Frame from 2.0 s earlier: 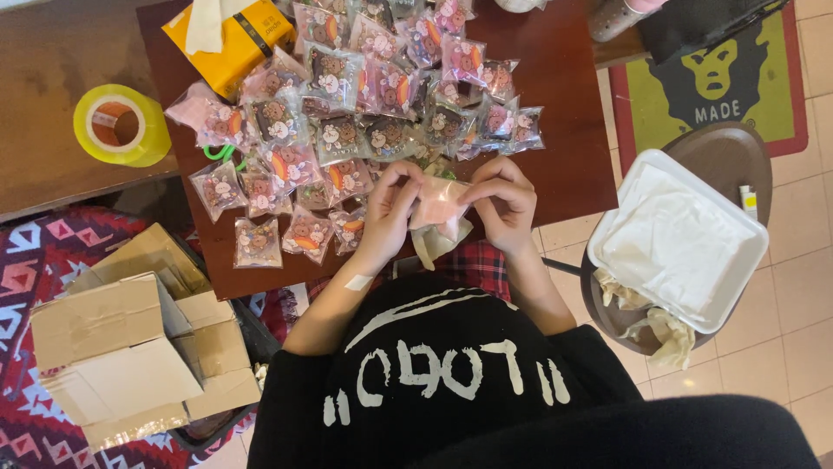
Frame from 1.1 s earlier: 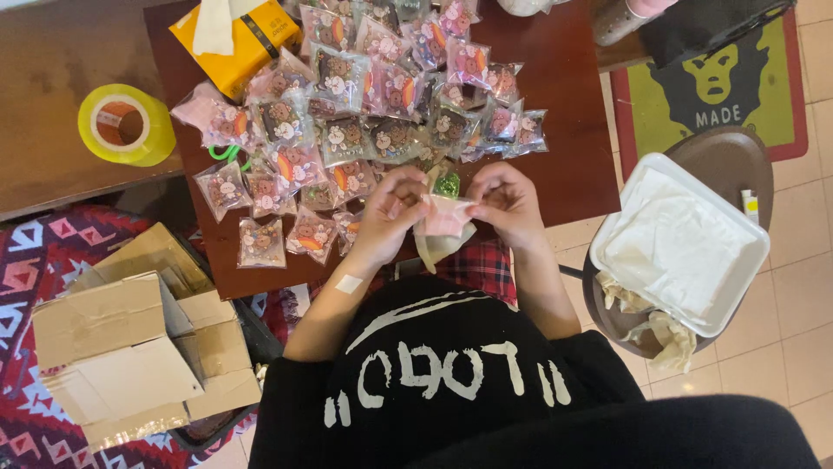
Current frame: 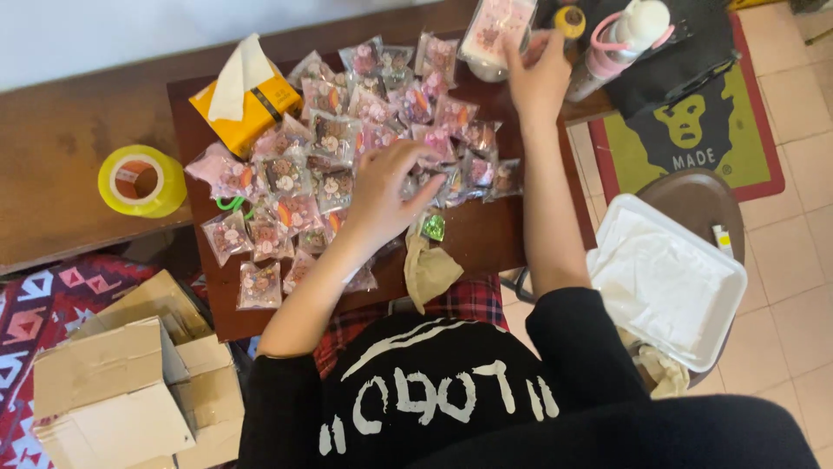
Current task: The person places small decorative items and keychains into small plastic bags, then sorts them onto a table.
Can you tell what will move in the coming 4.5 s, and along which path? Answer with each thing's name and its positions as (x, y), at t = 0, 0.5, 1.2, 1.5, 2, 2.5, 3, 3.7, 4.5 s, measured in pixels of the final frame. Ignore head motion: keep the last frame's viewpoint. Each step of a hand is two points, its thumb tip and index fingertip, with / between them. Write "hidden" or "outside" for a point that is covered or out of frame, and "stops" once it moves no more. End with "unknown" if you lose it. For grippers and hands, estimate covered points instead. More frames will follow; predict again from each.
pack of empty printed plastic bags: (497, 31) (479, 48) (398, 144) (398, 147) (396, 153) (397, 135) (476, 53) (506, 44) (497, 50)
small pink plastic bag with carrot print: hidden hidden hidden hidden (413, 133) (505, 149) (501, 125) (529, 119) (413, 165)
left hand: (441, 181)/(433, 155) (416, 166)/(404, 143) (389, 156)/(389, 141) (392, 158)/(392, 142) (392, 157)/(390, 144) (388, 153)/(385, 142) (397, 152)/(387, 120) (413, 171)/(417, 165) (403, 160)/(404, 153)
right hand: (510, 41)/(535, 44) (491, 70)/(517, 63) (429, 118)/(439, 97) (428, 123)/(442, 105) (447, 104)/(434, 89) (523, 71)/(517, 94) (497, 64)/(491, 76) (537, 59)/(526, 80) (433, 119)/(434, 121)

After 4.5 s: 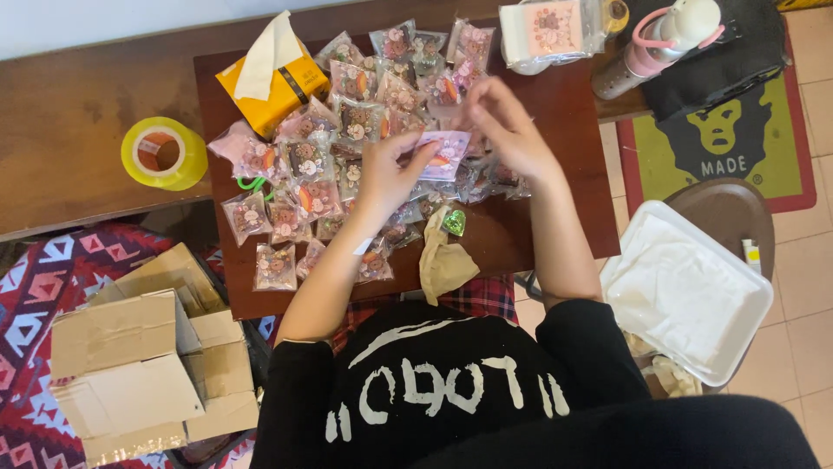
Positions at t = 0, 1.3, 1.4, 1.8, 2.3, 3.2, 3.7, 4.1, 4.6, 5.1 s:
small pink plastic bag with carrot print: (444, 154) (450, 161) (451, 163) (455, 172) (456, 186) (443, 203) stops
green glitter heart charm: (453, 221) (502, 155) (499, 145) (488, 144) (486, 152) (483, 164) (468, 176) (471, 178) (465, 181) (459, 183)
left hand: (435, 148)/(435, 141) (441, 150)/(443, 143) (442, 154)/(441, 151) (446, 159)/(446, 161) (452, 171)/(448, 172) (453, 177)/(443, 189) (452, 172)/(438, 181) (451, 171)/(436, 180) (453, 169)/(448, 168) (452, 169)/(451, 163)
right hand: (470, 107)/(471, 110) (497, 180)/(513, 136) (495, 170)/(510, 125) (485, 169)/(495, 126) (487, 169)/(498, 123) (489, 181)/(489, 140) (483, 184)/(477, 148) (474, 196)/(472, 157) (468, 199)/(472, 166) (469, 194)/(471, 173)

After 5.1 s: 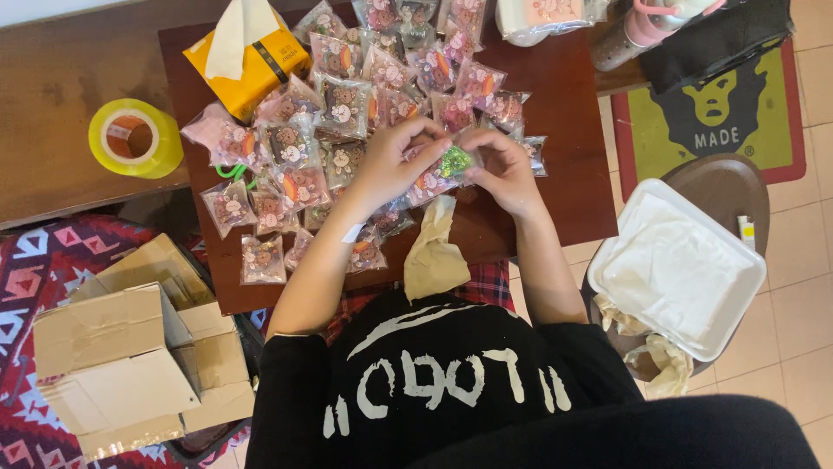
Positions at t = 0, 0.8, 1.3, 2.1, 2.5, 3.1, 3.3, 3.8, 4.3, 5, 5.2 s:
small pink plastic bag with carrot print: (431, 184) (432, 181) (436, 174) (441, 159) (442, 161) (443, 163) (447, 174) (448, 174) (451, 170) (451, 173) (446, 182)
left hand: (446, 147)/(446, 140) (443, 147)/(448, 141) (443, 154)/(439, 116) (441, 146)/(439, 110) (440, 151)/(443, 117) (439, 152)/(452, 127) (438, 154)/(450, 130) (440, 154)/(440, 147) (448, 160)/(448, 145) (447, 153)/(445, 124) (448, 155)/(448, 138)
right hand: (465, 173)/(467, 150) (468, 168)/(471, 153) (486, 147)/(481, 136) (489, 157)/(471, 134) (465, 165)/(471, 154) (465, 163)/(469, 158) (471, 161)/(473, 157) (476, 156)/(478, 143) (469, 164)/(475, 157) (475, 160)/(485, 155) (472, 160)/(487, 157)

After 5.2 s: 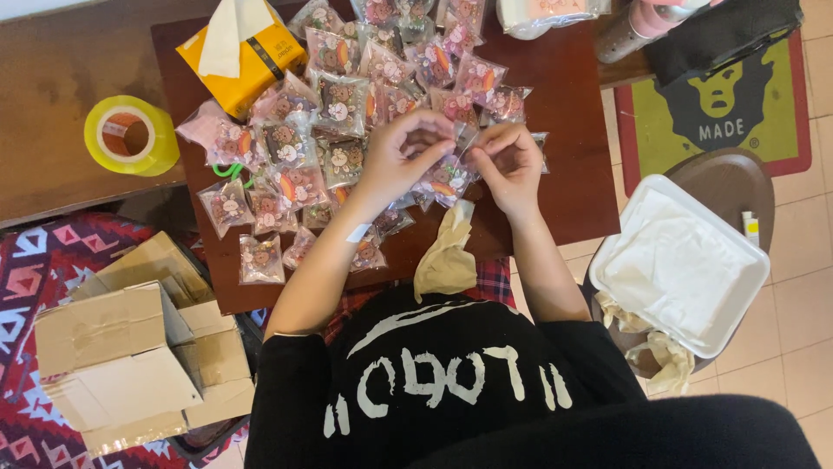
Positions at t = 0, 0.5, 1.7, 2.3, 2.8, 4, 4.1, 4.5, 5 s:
small pink plastic bag with carrot print: (448, 176) (453, 169) (451, 164) (431, 135) (434, 132) (424, 100) (426, 103) (428, 104) (429, 118)
thin clear adhesive backing strip: hidden hidden (479, 141) (577, 41) hidden hidden hidden hidden hidden
left hand: (450, 148)/(450, 130) (452, 153)/(456, 144) (452, 149)/(451, 140) (420, 106)/(413, 92) (425, 105)/(417, 90) (411, 104)/(399, 74) (415, 106)/(413, 88) (405, 102)/(378, 67) (411, 117)/(391, 92)
right hand: (474, 154)/(490, 150) (462, 156)/(472, 157) (489, 143)/(492, 147) (618, 32)/(619, 34) outside (443, 106)/(446, 95) (445, 105)/(451, 91) (452, 94)/(455, 89) (457, 107)/(461, 96)

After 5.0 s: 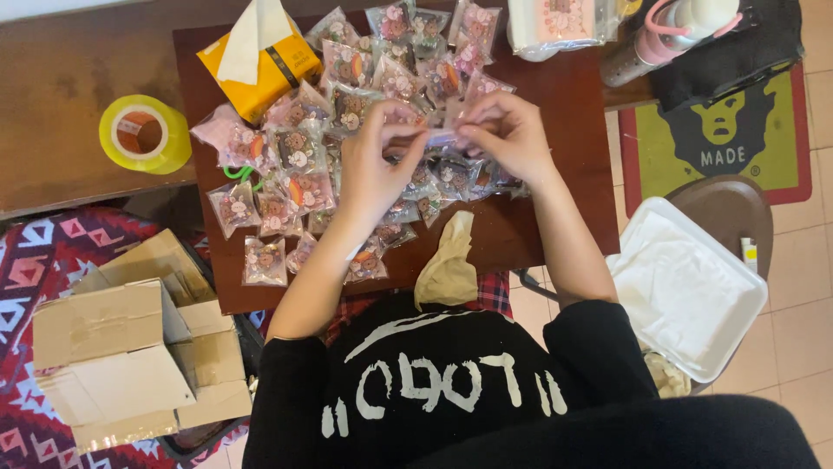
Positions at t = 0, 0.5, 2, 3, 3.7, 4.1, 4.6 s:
small pink plastic bag with carrot print: (441, 137) (434, 116) (435, 126) (536, 125) (552, 141) (558, 132) (544, 132)
green-handled scissors: (239, 173) (239, 173) (239, 173) (239, 173) (239, 173) (260, 168) (249, 165)
left hand: (424, 135)/(407, 111) (428, 139)/(416, 134) (421, 132)/(408, 116) (342, 185)/(333, 165) (261, 162)/(222, 134) (256, 150)/(218, 126) (243, 141)/(220, 121)
right hand: (467, 128)/(472, 118) (460, 136)/(464, 127) (455, 130)/(458, 122) (569, 111)/(563, 104) (550, 137)/(570, 123) (542, 138)/(579, 110) (526, 131)/(553, 104)

